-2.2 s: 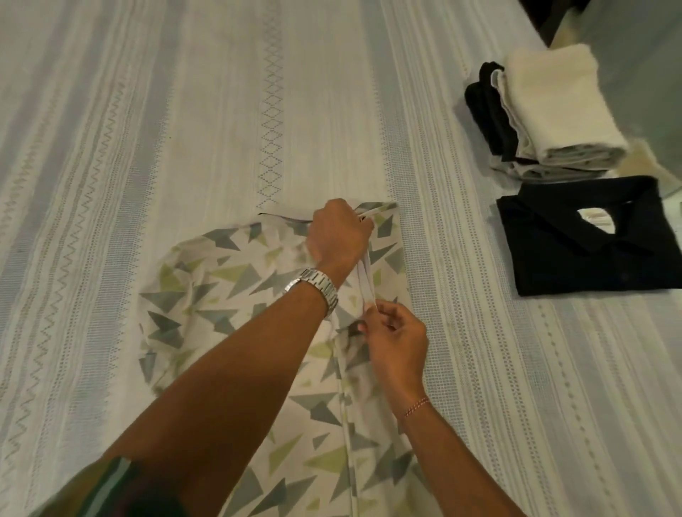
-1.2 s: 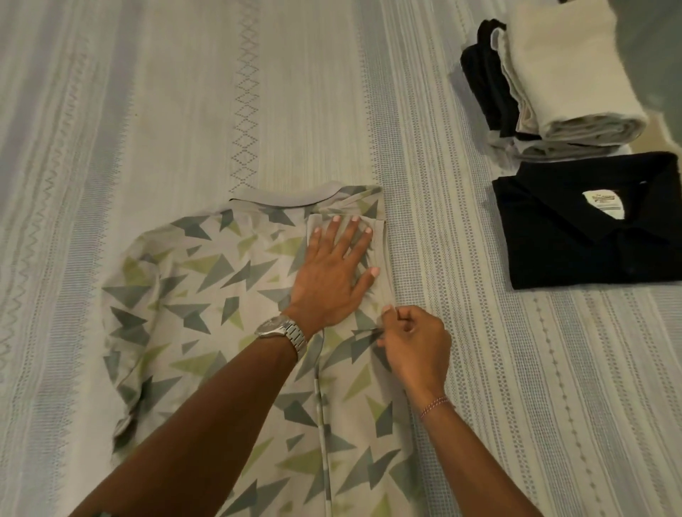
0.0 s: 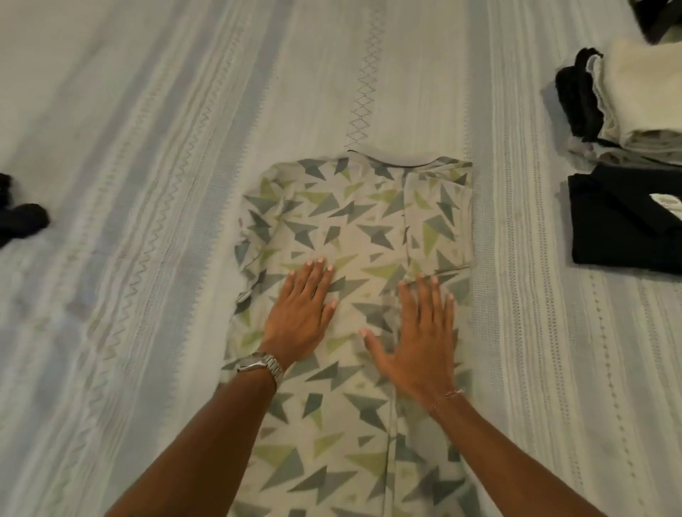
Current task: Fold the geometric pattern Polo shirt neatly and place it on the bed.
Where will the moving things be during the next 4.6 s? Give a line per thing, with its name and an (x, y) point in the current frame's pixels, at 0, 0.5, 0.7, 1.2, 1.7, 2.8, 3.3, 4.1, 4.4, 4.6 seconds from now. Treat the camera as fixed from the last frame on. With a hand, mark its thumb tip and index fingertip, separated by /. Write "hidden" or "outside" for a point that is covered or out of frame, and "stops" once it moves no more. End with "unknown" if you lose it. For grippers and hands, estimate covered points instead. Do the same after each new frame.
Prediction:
geometric pattern polo shirt: (350, 362) (324, 388) (321, 392) (320, 393) (345, 402) (377, 377) (368, 388) stops
left hand: (334, 300)/(327, 266) (238, 350)/(222, 322) (230, 366)/(216, 376) (227, 368)/(204, 378) (298, 334)/(295, 329) (335, 364)/(323, 357) (287, 381)/(284, 399) outside/(283, 511) outside/(280, 516) outside
right hand: (364, 329)/(404, 284) (193, 460)/(220, 475) outside outside outside outside outside outside outside outside

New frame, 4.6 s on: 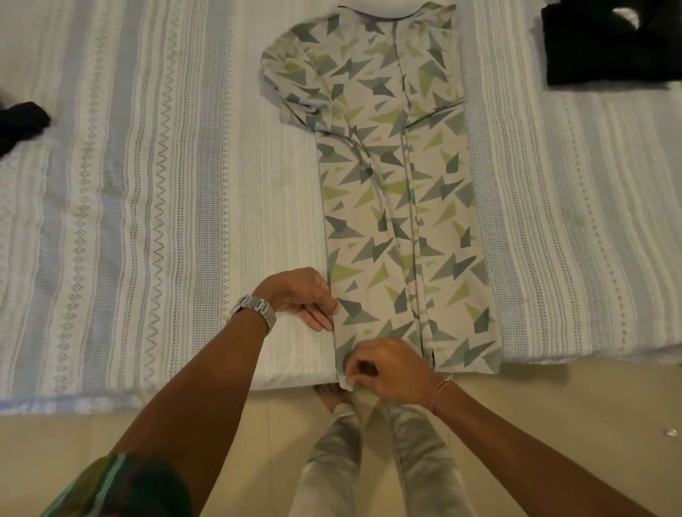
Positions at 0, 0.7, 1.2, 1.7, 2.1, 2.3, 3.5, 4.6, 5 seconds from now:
geometric pattern polo shirt: (400, 187) (397, 187) (395, 163) (389, 141) (388, 150) (388, 150) (392, 148) (396, 146) (396, 142)
left hand: (338, 315)/(339, 314) (322, 198)/(318, 197) (303, 83)/(272, 104) (331, 17)/(328, 34) (331, 56)/(327, 42) (340, 63)/(323, 43) (314, 22)/(308, 40) (395, 76)/(377, 42) (387, 53)/(362, 40)
right hand: (348, 373)/(347, 367) (352, 221)/(345, 208) (327, 141)/(332, 115) (354, 42)/(356, 56) (374, 53)/(365, 47) (414, 48)/(400, 50) (417, 41)/(423, 62) (440, 32)/(444, 47) (429, 11)/(429, 29)

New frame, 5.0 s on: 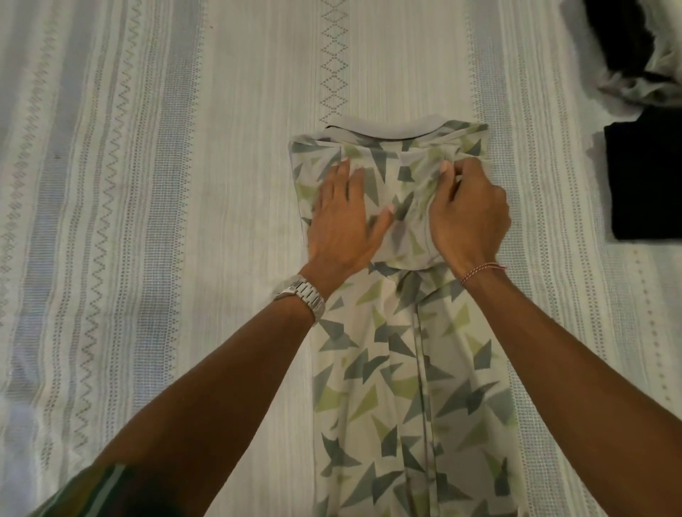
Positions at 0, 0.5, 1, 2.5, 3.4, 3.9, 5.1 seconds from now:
geometric pattern polo shirt: (405, 330) (399, 344) (402, 350) (414, 379) (425, 446) (431, 457) outside
left hand: (393, 206)/(359, 174) (331, 175)/(339, 190) (318, 194)/(298, 189) (382, 304)/(391, 294) outside/(412, 478) outside outside
right hand: (455, 164)/(453, 177) (355, 248)/(359, 219) (326, 280)/(348, 220) (407, 503)/outside outside outside outside

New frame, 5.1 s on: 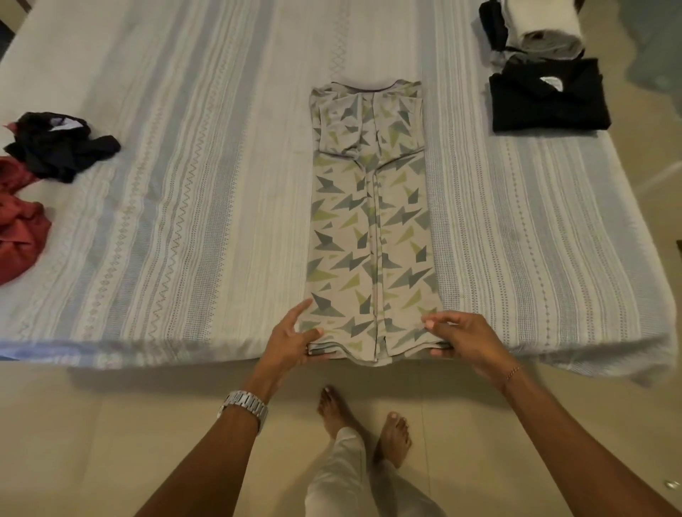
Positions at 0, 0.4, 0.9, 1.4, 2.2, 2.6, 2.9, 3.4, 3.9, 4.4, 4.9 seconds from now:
geometric pattern polo shirt: (372, 219) (370, 191) (369, 182) (369, 178) (371, 210) (372, 196) (370, 172) (367, 169) (365, 164) (368, 172) (373, 192)
left hand: (323, 333)/(316, 309) (314, 240)/(326, 252) (313, 213)/(313, 222) (317, 238)/(307, 252) (311, 299)/(303, 296) (315, 278)/(316, 266) (305, 211)/(309, 209) (311, 171)/(312, 176) (339, 219)/(328, 197) (311, 244)/(315, 226) (309, 241)/(307, 233)
right hand: (425, 326)/(423, 316) (431, 234)/(421, 245) (426, 214)/(426, 220) (419, 242)/(428, 258) (438, 302)/(443, 300) (441, 286)/(443, 268) (444, 210)/(447, 207) (421, 158)/(427, 173) (407, 214)/(415, 194) (434, 234)/(427, 218) (446, 228)/(441, 223)

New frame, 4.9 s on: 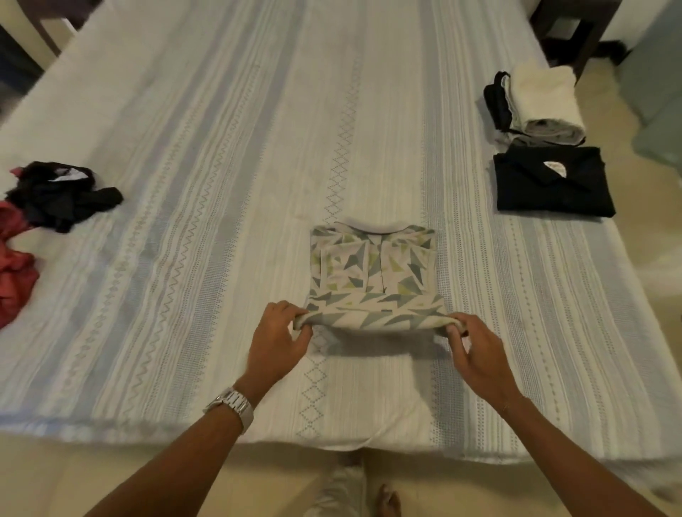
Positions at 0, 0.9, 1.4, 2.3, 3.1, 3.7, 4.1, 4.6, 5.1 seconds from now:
geometric pattern polo shirt: (375, 279) (370, 225) (371, 227) (373, 210) (393, 227) (404, 238) (407, 227) (402, 236) (413, 226)
left hand: (305, 326)/(304, 318) (318, 212)/(309, 221) (365, 247)/(357, 222) (339, 226)/(332, 234) (343, 219)/(353, 235) (339, 230)/(337, 235) (340, 218)/(339, 223) (344, 229)/(346, 252) (353, 222)/(355, 235)
right hand: (451, 326)/(445, 318) (431, 208)/(437, 227) (381, 244)/(397, 222) (324, 241)/(341, 232) (444, 230)/(437, 230) (456, 244)/(458, 246) (459, 228)/(460, 229) (448, 245)/(447, 264) (454, 244)/(453, 251)

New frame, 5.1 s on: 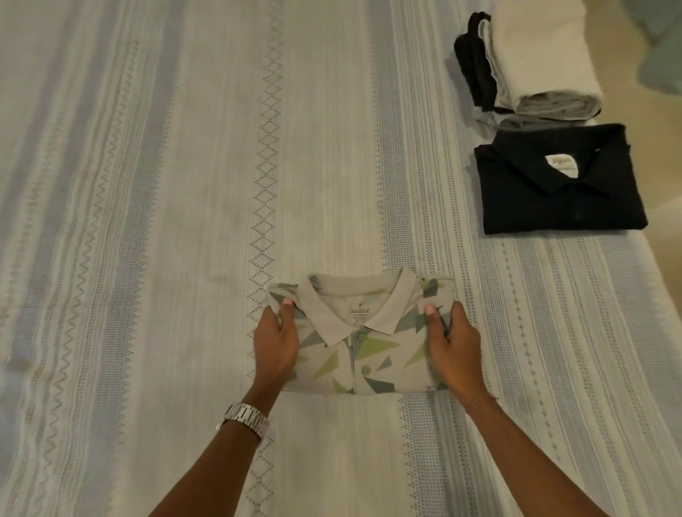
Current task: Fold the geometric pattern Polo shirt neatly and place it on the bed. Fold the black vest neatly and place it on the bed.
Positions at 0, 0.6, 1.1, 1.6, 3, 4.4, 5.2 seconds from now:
geometric pattern polo shirt: (360, 336) (634, 172) (609, 153) (595, 162) outside hidden hidden
left hand: (285, 297)/(294, 308) (468, 169)/(467, 189) (494, 150)/(480, 166) (492, 153)/(480, 170) outside outside outside
right hand: (430, 308)/(430, 317) (679, 150)/outside (648, 147)/(661, 167) (646, 149)/(658, 171) outside outside outside

